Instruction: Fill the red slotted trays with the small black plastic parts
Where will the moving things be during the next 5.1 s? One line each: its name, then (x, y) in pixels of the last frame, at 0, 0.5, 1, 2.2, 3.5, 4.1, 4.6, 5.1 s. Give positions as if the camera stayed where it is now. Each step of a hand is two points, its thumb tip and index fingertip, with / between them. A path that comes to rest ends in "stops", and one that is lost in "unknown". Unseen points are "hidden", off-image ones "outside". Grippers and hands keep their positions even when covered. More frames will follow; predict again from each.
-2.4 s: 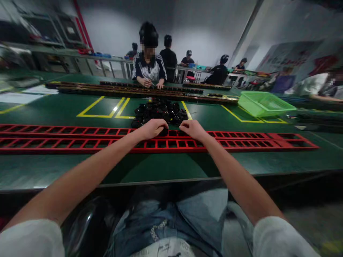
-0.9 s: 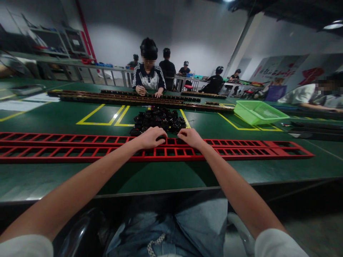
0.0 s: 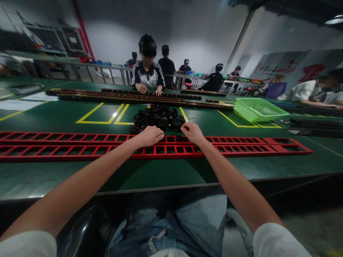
small black plastic part: hidden (186, 126) (186, 126) (182, 128) (173, 136) (188, 133) stops
right hand: (182, 128)/(180, 130) (185, 128)/(182, 124) (186, 129)/(183, 125) (178, 130)/(180, 126) (171, 139)/(171, 138) (187, 137)/(183, 133) (187, 139)/(185, 135) (186, 139)/(186, 136)

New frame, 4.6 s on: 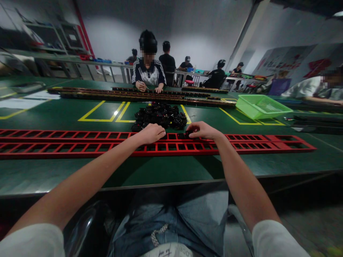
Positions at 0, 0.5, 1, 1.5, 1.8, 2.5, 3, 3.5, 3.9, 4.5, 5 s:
small black plastic part: (190, 131) (190, 133) (188, 132) (184, 135) hidden hidden hidden hidden hidden hidden hidden
small black plastic part: hidden hidden hidden hidden hidden (140, 124) (143, 121) (151, 126) (150, 124) (159, 133) (160, 133)
small black plastic part: hidden hidden hidden hidden hidden hidden hidden hidden (167, 123) (175, 122) (175, 123)
left hand: (166, 133)/(163, 135) (166, 133)/(163, 136) (166, 133)/(163, 136) (166, 133)/(163, 135) (166, 133)/(164, 135) (143, 129)/(139, 126) (145, 124)/(148, 117) (153, 128)/(158, 121) (152, 127)/(156, 120) (162, 137)/(166, 130) (162, 136)/(166, 130)
right hand: (189, 136)/(186, 132) (188, 137)/(187, 134) (186, 136)/(185, 135) (179, 135)/(185, 136) (179, 132)/(185, 136) (180, 132)/(185, 136) (180, 132)/(185, 136) (164, 139)/(161, 132) (169, 126)/(160, 120) (175, 126)/(170, 120) (177, 127)/(170, 119)

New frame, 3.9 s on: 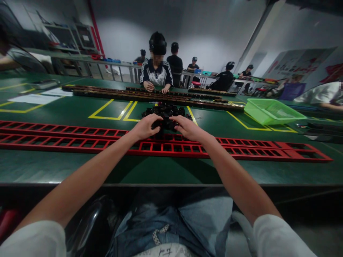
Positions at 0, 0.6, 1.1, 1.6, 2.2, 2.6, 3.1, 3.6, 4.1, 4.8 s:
small black plastic part: (157, 125) (165, 134) (166, 134) (166, 136) stops
small black plastic part: (174, 125) (181, 124) (182, 125) (182, 128) (178, 134) (178, 135) (179, 133) (178, 134) hidden hidden
left hand: (159, 128)/(163, 121) (168, 138)/(172, 131) (168, 137)/(172, 131) (170, 139)/(173, 135) (168, 139)/(172, 137) (168, 138)/(171, 134) (169, 139)/(171, 134) (170, 139)/(172, 135) (167, 134)/(173, 134) (166, 135)/(172, 134)
right hand: (175, 128)/(167, 121) (181, 128)/(176, 122) (183, 129)/(176, 121) (180, 132)/(176, 124) (178, 138)/(175, 135) (177, 140)/(174, 137) (176, 135)/(174, 135) (173, 137)/(174, 137) stops

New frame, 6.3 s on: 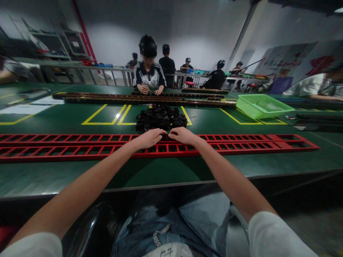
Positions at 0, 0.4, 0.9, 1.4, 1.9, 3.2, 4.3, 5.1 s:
small black plastic part: hidden hidden (150, 126) (148, 128) (148, 125) (145, 128) (144, 134) (144, 134)
left hand: (162, 136)/(167, 134) (162, 136)/(166, 134) (149, 128)/(152, 122) (148, 131)/(148, 125) (148, 122)/(152, 123) (148, 134)/(152, 124) (144, 140)/(150, 133) (145, 140)/(150, 133)

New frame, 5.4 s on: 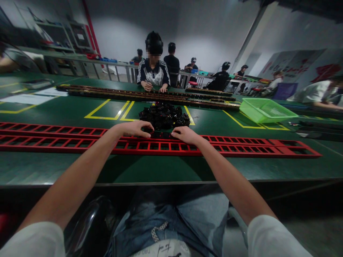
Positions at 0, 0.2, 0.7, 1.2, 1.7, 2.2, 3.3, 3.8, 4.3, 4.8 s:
left hand: (150, 137)/(153, 131) (150, 132)/(152, 132) (151, 135)/(150, 135) (151, 133)/(151, 134) (157, 132)/(156, 135) (158, 134)/(157, 136) (146, 128)/(147, 122) (147, 126)/(150, 121) (148, 125)/(149, 123) (144, 117)/(145, 120)

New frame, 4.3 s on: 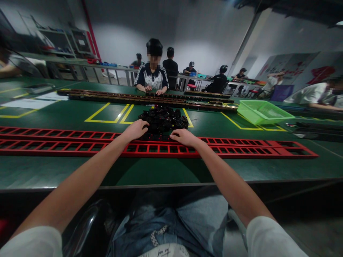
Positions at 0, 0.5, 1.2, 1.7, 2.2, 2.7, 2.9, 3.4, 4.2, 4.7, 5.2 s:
small black plastic part: (146, 127) (142, 124) (137, 133) (137, 134) (137, 134) (136, 135) (136, 135) (136, 133) (137, 137) hidden hidden
left hand: (147, 128)/(148, 126) (144, 120)/(144, 123) (137, 128)/(139, 132) (137, 131)/(139, 133) (142, 132)/(139, 135) (141, 132)/(138, 134) (141, 132)/(138, 134) (139, 135)/(140, 134) (142, 136)/(142, 137) (149, 135)/(145, 138) (154, 136)/(154, 136)
right hand: (170, 137)/(171, 139) (170, 136)/(171, 139) (170, 137)/(171, 139) (170, 136)/(171, 139) (170, 136)/(171, 139) (170, 136)/(171, 138) (170, 136)/(171, 139) (170, 136)/(170, 138) (170, 137)/(171, 139) (170, 139)/(170, 139) (185, 144)/(183, 137)

